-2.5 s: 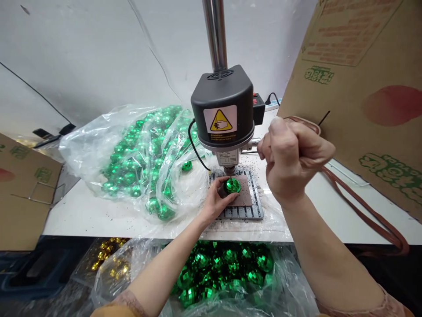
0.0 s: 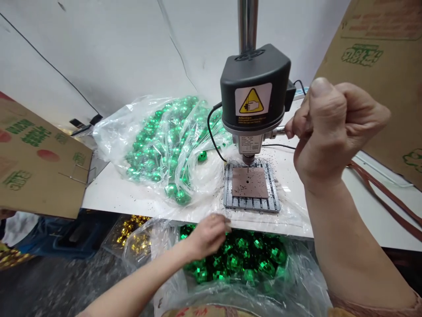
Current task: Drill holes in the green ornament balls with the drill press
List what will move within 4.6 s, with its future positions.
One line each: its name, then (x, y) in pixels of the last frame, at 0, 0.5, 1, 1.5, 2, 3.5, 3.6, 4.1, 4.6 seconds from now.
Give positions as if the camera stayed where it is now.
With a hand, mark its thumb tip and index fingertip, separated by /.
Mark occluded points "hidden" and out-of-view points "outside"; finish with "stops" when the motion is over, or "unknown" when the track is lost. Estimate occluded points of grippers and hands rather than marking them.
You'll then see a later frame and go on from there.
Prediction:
drill press feed lever: (282, 130) (282, 128) (284, 128) (290, 125) (291, 125) (288, 134) (287, 134) (285, 131) (283, 135)
green faceted ornament ball: (202, 157) (211, 164) (222, 173) (242, 172) (248, 174) (250, 175) (249, 176) (249, 177) hidden
left hand: (223, 231)/(232, 231) (209, 156)/(211, 152) (221, 167)/(222, 162) (244, 175)/(239, 165) (251, 182)/(245, 167) (253, 184)/(246, 169) (253, 183)/(246, 169) (253, 182)/(245, 169) (222, 278)/(232, 256)
right hand: (315, 83)/(313, 129) (314, 86)/(311, 133) (316, 85)/(312, 133) (319, 85)/(324, 131) (321, 83)/(320, 131) (292, 149)/(312, 174) (291, 151)/(310, 174) (306, 104)/(309, 145) (324, 84)/(327, 127)

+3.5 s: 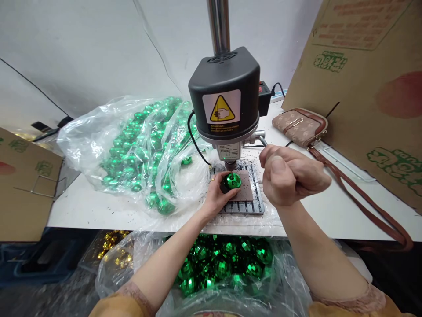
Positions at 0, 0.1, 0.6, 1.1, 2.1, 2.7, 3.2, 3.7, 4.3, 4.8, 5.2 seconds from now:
green faceted ornament ball: (187, 160) (187, 160) (187, 160) (187, 160) (186, 157) (208, 180) (227, 177) (234, 181) stops
left hand: (238, 188)/(231, 173) (238, 188)/(231, 173) (238, 186)/(230, 173) (210, 291)/(220, 266) (200, 156)/(196, 158) (203, 173)/(204, 168) (227, 178)/(222, 169) (237, 188)/(231, 173) stops
right hand: (268, 159)/(288, 183) (267, 161)/(287, 183) (278, 115)/(284, 156) (292, 95)/(298, 139) (284, 101)/(286, 149) (284, 103)/(283, 149) (286, 102)/(289, 149) (285, 105)/(289, 149) (282, 126)/(286, 166) (271, 153)/(293, 180) (267, 162)/(288, 185)

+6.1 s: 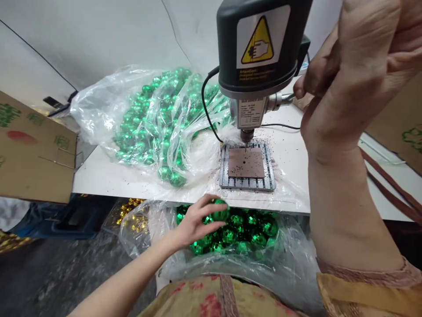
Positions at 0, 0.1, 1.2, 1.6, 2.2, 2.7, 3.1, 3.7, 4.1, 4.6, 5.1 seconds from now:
drill press feed lever: (289, 97) (287, 99) (291, 80) (291, 79) (291, 80) (295, 78) (293, 78) (295, 77) (295, 78) (303, 76) (303, 74)
clear plastic bag of green balls: (148, 123) (148, 123) (150, 113) (150, 108) (149, 116) stops
green faceted ornament ball: hidden hidden hidden hidden hidden hidden (200, 136) (207, 140) (221, 154) (235, 154) (243, 156)
left hand: (221, 223)/(226, 207) (207, 233)/(214, 221) unknown
right hand: outside/(349, 60) outside/(350, 66) (342, 15)/(321, 93) (339, 16)/(321, 90) (341, 14)/(321, 94) (345, 8)/(320, 92) (346, 10)/(321, 93) (345, 13)/(323, 94) (348, 10)/(324, 92) (349, 9)/(326, 90) (347, 11)/(327, 89)

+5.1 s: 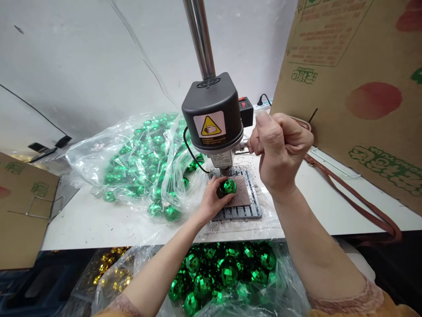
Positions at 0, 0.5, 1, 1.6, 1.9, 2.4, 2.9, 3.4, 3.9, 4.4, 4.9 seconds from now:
drill press feed lever: (246, 144) (245, 149) (246, 149) (250, 154) (243, 150) (245, 152) (242, 151) (242, 149) (241, 149) (242, 148) (245, 148)
green faceted ornament ball: hidden hidden hidden hidden hidden hidden hidden (191, 168) (193, 168) (205, 185) (225, 184)
left hand: (234, 193)/(229, 179) (236, 194)/(228, 179) (236, 195)/(229, 179) (236, 196)/(228, 180) (233, 193)/(225, 180) (220, 286)/(225, 263) outside (191, 173)/(196, 168) (196, 173)/(198, 162) (203, 182)/(203, 175) (229, 190)/(223, 175)
right hand: (258, 116)/(264, 152) (259, 135)/(268, 168) (259, 153)/(274, 177) (254, 172)/(274, 190) (256, 117)/(268, 153) (261, 115)/(273, 148) (259, 118)/(268, 152) (258, 120)/(265, 155) stops

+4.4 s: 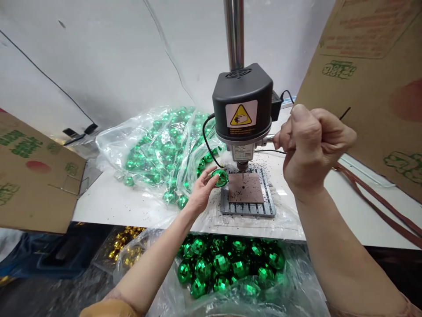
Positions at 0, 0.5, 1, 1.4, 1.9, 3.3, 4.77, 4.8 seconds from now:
green faceted ornament ball: (220, 178) (238, 179) (239, 181) (244, 181) (245, 182) (245, 182) hidden hidden
left hand: (218, 174)/(218, 168) (243, 185)/(237, 170) (243, 188)/(239, 172) (250, 186)/(240, 173) (250, 189)/(242, 176) (252, 188)/(242, 177) (206, 166)/(210, 163) (207, 166)/(210, 163)
right hand: (295, 111)/(297, 148) (297, 107)/(296, 148) (297, 108)/(296, 146) (295, 109)/(295, 147) (293, 120)/(296, 157) (287, 142)/(294, 172) (293, 90)/(292, 130) (293, 90)/(292, 129)

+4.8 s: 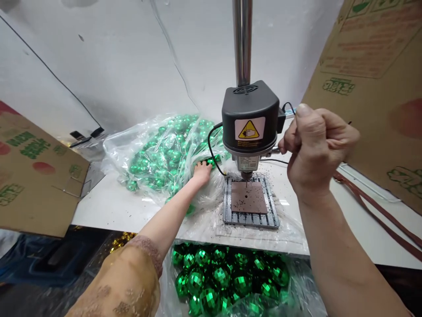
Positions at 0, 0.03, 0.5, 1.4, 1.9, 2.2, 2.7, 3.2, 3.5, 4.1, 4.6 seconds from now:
drill press feed lever: (276, 151) (277, 150) (276, 151) (277, 152) (278, 151) (279, 152) (279, 154) (280, 157) (281, 158) (278, 155) (274, 155)
green faceted ornament ball: (204, 165) (204, 164) (221, 181) (248, 192) (248, 191) (248, 192) (248, 192) (248, 192) (248, 192) (217, 258) hidden
left hand: (209, 174)/(213, 170) (210, 173)/(213, 170) (224, 180)/(221, 171) (253, 200)/(246, 182) (254, 199)/(246, 183) (253, 199)/(247, 183) (254, 199)/(246, 183) (254, 200)/(246, 184) (254, 200)/(246, 184) (222, 271)/(223, 247) (210, 245)/(218, 234)
right hand: (300, 108)/(299, 145) (300, 109)/(299, 145) (301, 110)/(298, 148) (308, 112)/(307, 148) (303, 121)/(306, 158) (303, 143)/(305, 177) (295, 159)/(313, 187) (290, 170)/(308, 193) (294, 164)/(302, 191) (304, 101)/(314, 137) (301, 109)/(303, 146)

